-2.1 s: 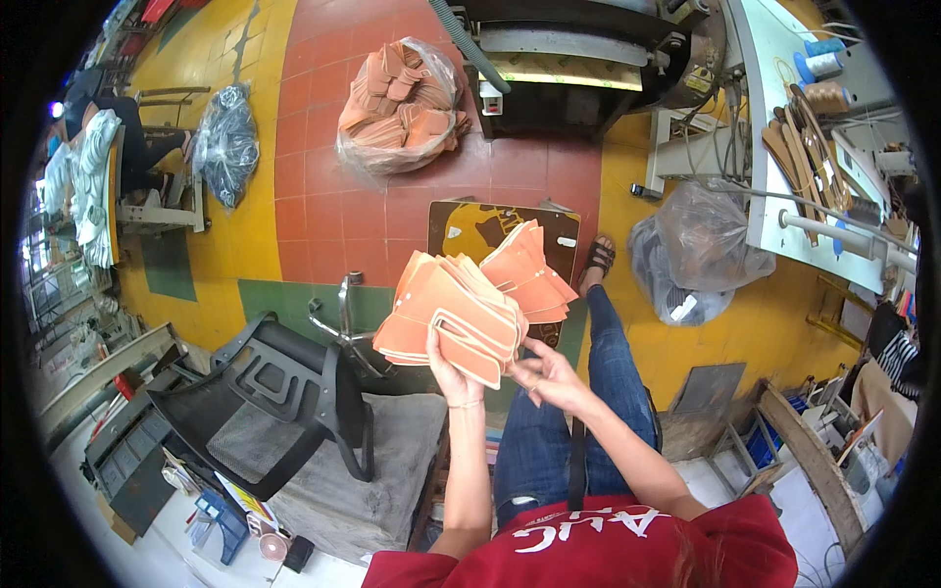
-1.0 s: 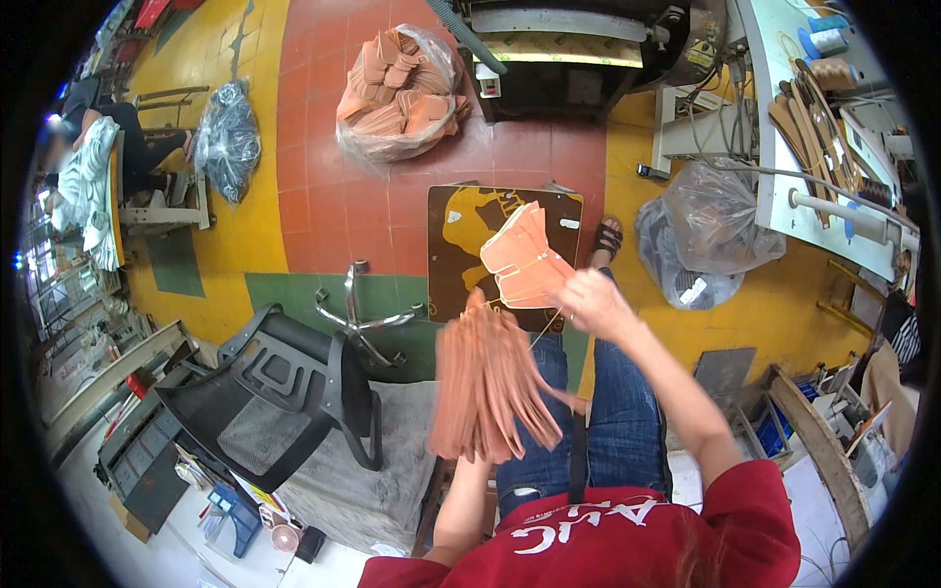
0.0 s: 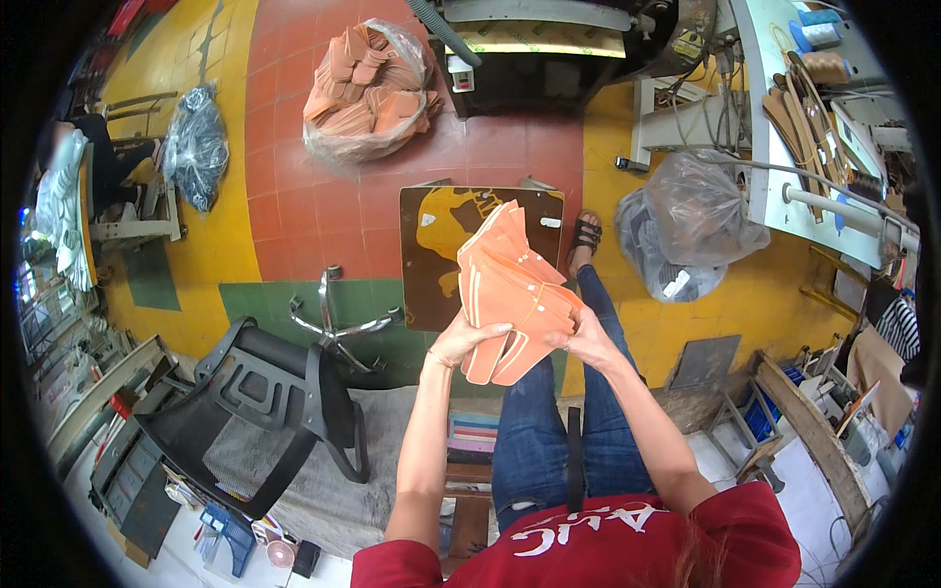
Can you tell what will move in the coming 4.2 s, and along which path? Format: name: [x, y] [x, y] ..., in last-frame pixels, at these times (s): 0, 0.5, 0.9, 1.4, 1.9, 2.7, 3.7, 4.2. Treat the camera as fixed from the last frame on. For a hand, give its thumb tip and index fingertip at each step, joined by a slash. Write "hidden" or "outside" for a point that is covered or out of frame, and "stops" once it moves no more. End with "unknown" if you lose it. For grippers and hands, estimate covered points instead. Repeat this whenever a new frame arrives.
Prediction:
bundle of orange cut pieces: [512, 301] [498, 283] [495, 273] [539, 298] [657, 279] [653, 189] [611, 274] [574, 337]
left hand: [506, 325]/[501, 295] [496, 304]/[476, 288] [491, 288]/[470, 273] [514, 341]/[503, 294] [623, 338]/[613, 259] [639, 310]/[599, 206] unknown
right hand: [542, 333]/[542, 297] [512, 286]/[542, 222] [508, 279]/[513, 246] [562, 323]/[562, 275] [688, 349]/[689, 260] [730, 281]/[728, 166] [757, 37]/[761, 41] [756, 202]/[746, 168]

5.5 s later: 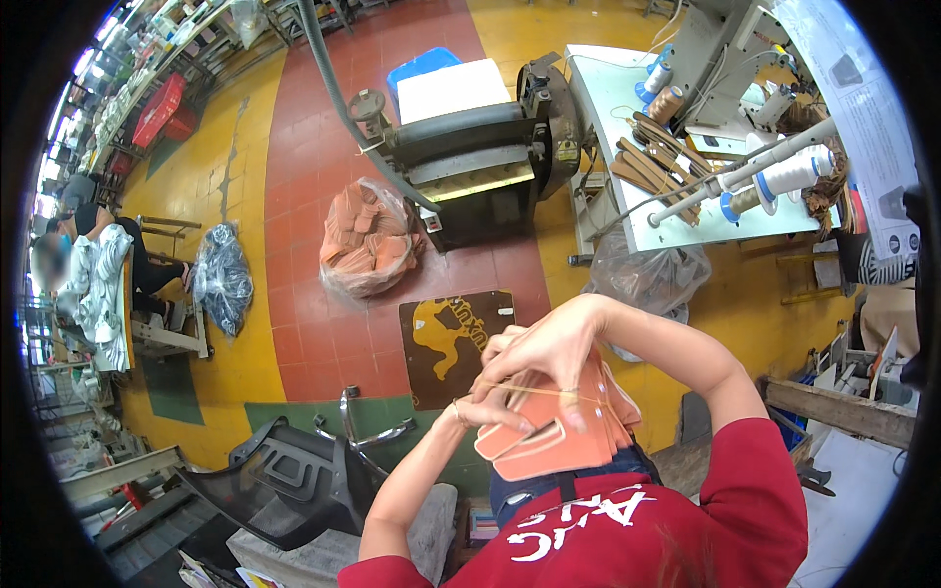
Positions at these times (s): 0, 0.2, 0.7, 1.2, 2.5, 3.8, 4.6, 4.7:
bundle of orange cut pieces: [556, 419] [509, 373] [508, 356] [559, 309] [806, 275] [773, 170] hidden hidden
stack of small orange cut pieces: hidden hidden hidden hidden hidden [369, 238] [398, 255] [398, 253]
left hand: [533, 432]/[545, 362] [477, 402]/[495, 369] [497, 397]/[493, 361] [583, 358]/[532, 334] [527, 370]/[501, 362] [382, 304]/[381, 306] [415, 264]/[389, 269] [413, 256]/[387, 267]
right hand: [584, 427]/[488, 396] [579, 438]/[557, 436] [569, 343]/[575, 299] [602, 331]/[576, 292] [801, 241]/[796, 239] [562, 278]/[563, 280] [506, 311]/[507, 313] [503, 316]/[504, 317]

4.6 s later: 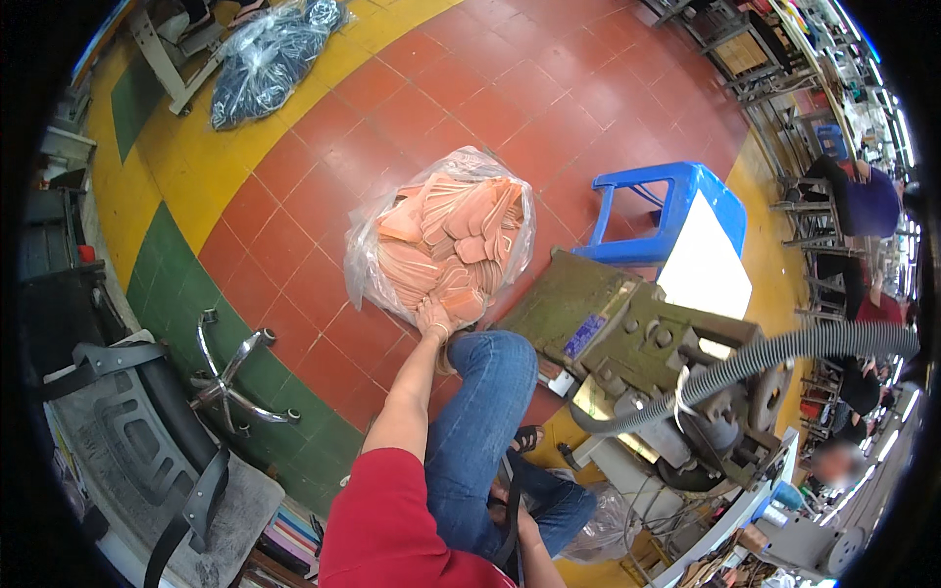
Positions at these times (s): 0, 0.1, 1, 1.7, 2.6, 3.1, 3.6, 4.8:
stack of large orange cut pieces: hidden hidden hidden [457, 283] [439, 298] [431, 309] [394, 324] [495, 527]
stack of small orange cut pieces: [459, 301] [461, 300] [463, 292] [439, 309] [402, 292] [393, 298] [332, 356] [450, 560]
left hand: [460, 323]/[430, 291] [469, 316]/[431, 286] [470, 312]/[439, 291] [440, 329]/[416, 299] [390, 284]/[396, 281] [375, 287]/[386, 284] [305, 343]/[340, 313] [415, 568]/[434, 502]
right hand: [496, 500]/[490, 488] [491, 504]/[487, 493] [497, 509]/[495, 505] [494, 506]/[494, 501] [454, 247]/[476, 265] [418, 272]/[442, 285] [346, 326]/[384, 326] [481, 546]/[509, 487]

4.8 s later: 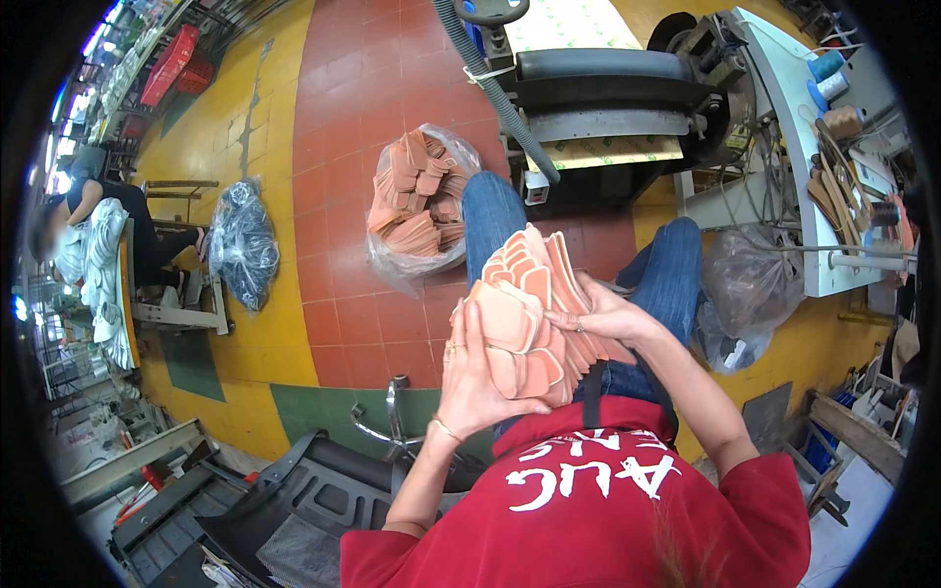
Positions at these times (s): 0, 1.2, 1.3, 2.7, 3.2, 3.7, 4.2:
stack of large orange cut pieces: [559, 301] [555, 314] [556, 315] [561, 318] [759, 193] [860, 126] [844, 180]
stack of small orange cut pieces: [512, 341] [497, 317] [496, 318] [492, 324] [649, 204] [625, 247] [582, 219]
left hand: [540, 401]/[467, 305] [519, 358]/[472, 297] [516, 356]/[471, 296] [489, 347]/[485, 287] [629, 233]/[665, 163] [624, 250]/[666, 211] [547, 221]/[555, 197]
right hand: [553, 322]/[561, 271] [527, 291]/[553, 231] [526, 291]/[552, 232] [561, 295]/[586, 220] [795, 170]/[811, 103] unknown

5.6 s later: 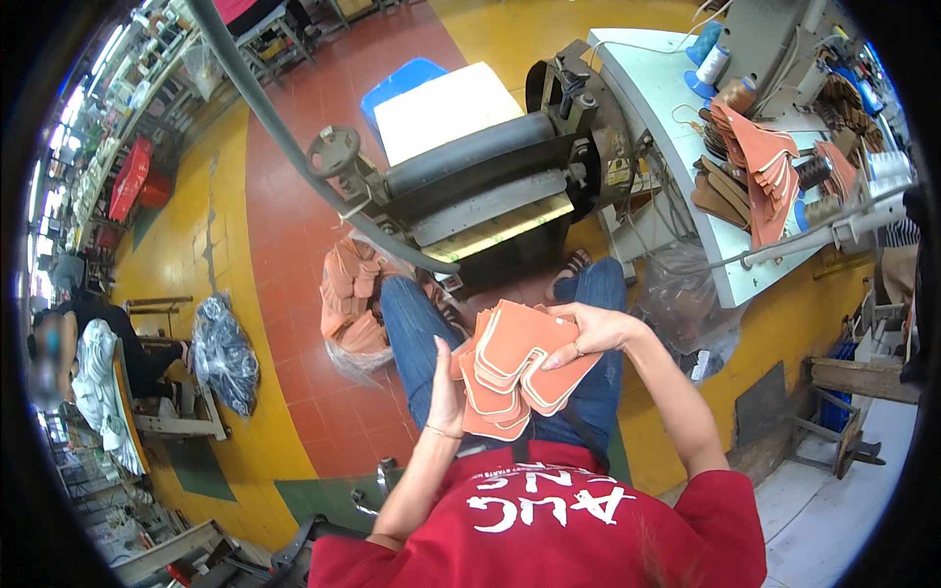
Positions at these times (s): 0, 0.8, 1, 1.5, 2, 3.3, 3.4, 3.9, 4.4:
stack of small orange cut pieces: [515, 367] [500, 387] [491, 367] [545, 360] [505, 358] [441, 340] [431, 348] [435, 349] [451, 309]
orange notched piece: hidden hidden hidden hidden hidden [503, 245] [496, 248] [467, 135] [467, 135]
left hand: [439, 343]/[487, 336] [433, 368]/[502, 351] [440, 372]/[475, 334] [515, 408]/[498, 321] [454, 363]/[490, 332] [376, 340]/[409, 320] [365, 348]/[397, 327] [367, 348]/[398, 325] [402, 302]/[433, 281]
right hand: [552, 370]/[533, 332] [514, 388]/[493, 333] [512, 334]/[524, 272] [553, 368]/[557, 323] [536, 377]/[553, 333] [532, 239]/[526, 241] [523, 240]/[518, 242] [543, 279]/[524, 290] [470, 311]/[478, 276]

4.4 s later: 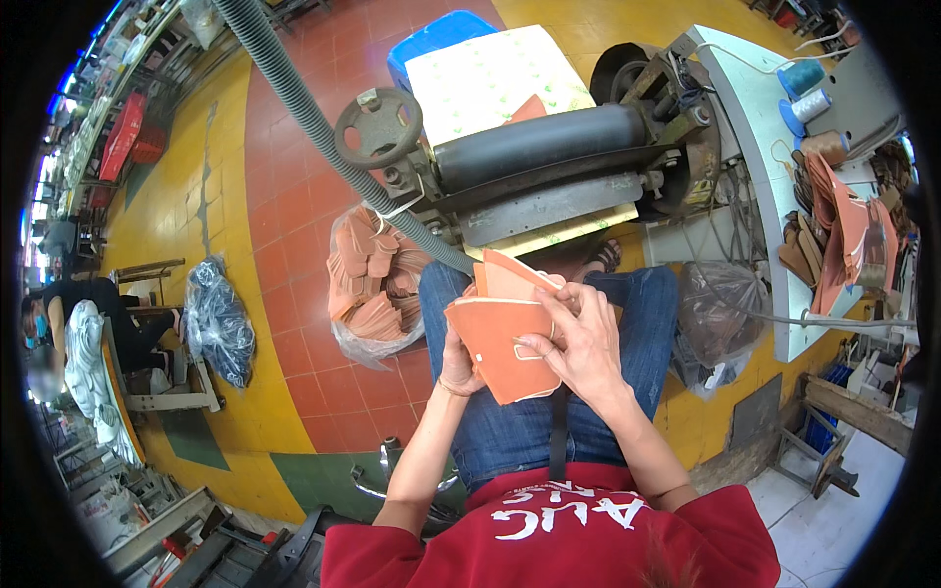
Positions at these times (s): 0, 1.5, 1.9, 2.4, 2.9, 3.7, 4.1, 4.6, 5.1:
stack of small orange cut pieces: [507, 331] [503, 341] [510, 360] [525, 371] [520, 358] [523, 358] [527, 350] [532, 355] [482, 369]
left hand: [447, 317]/[479, 287] [466, 350]/[495, 324] [485, 360]/[507, 328] [500, 340]/[530, 327] [478, 334]/[523, 324] [470, 342]/[519, 333] [488, 356]/[512, 335] [494, 342]/[514, 328] [444, 337]/[457, 316]
right hand: [534, 340]/[548, 301] [521, 349]/[533, 309] [508, 361]/[516, 330] [525, 357]/[537, 332] [529, 353]/[527, 349] [517, 364]/[513, 351] [506, 388]/[498, 366] [493, 406]/[477, 380] [558, 344]/[555, 339]

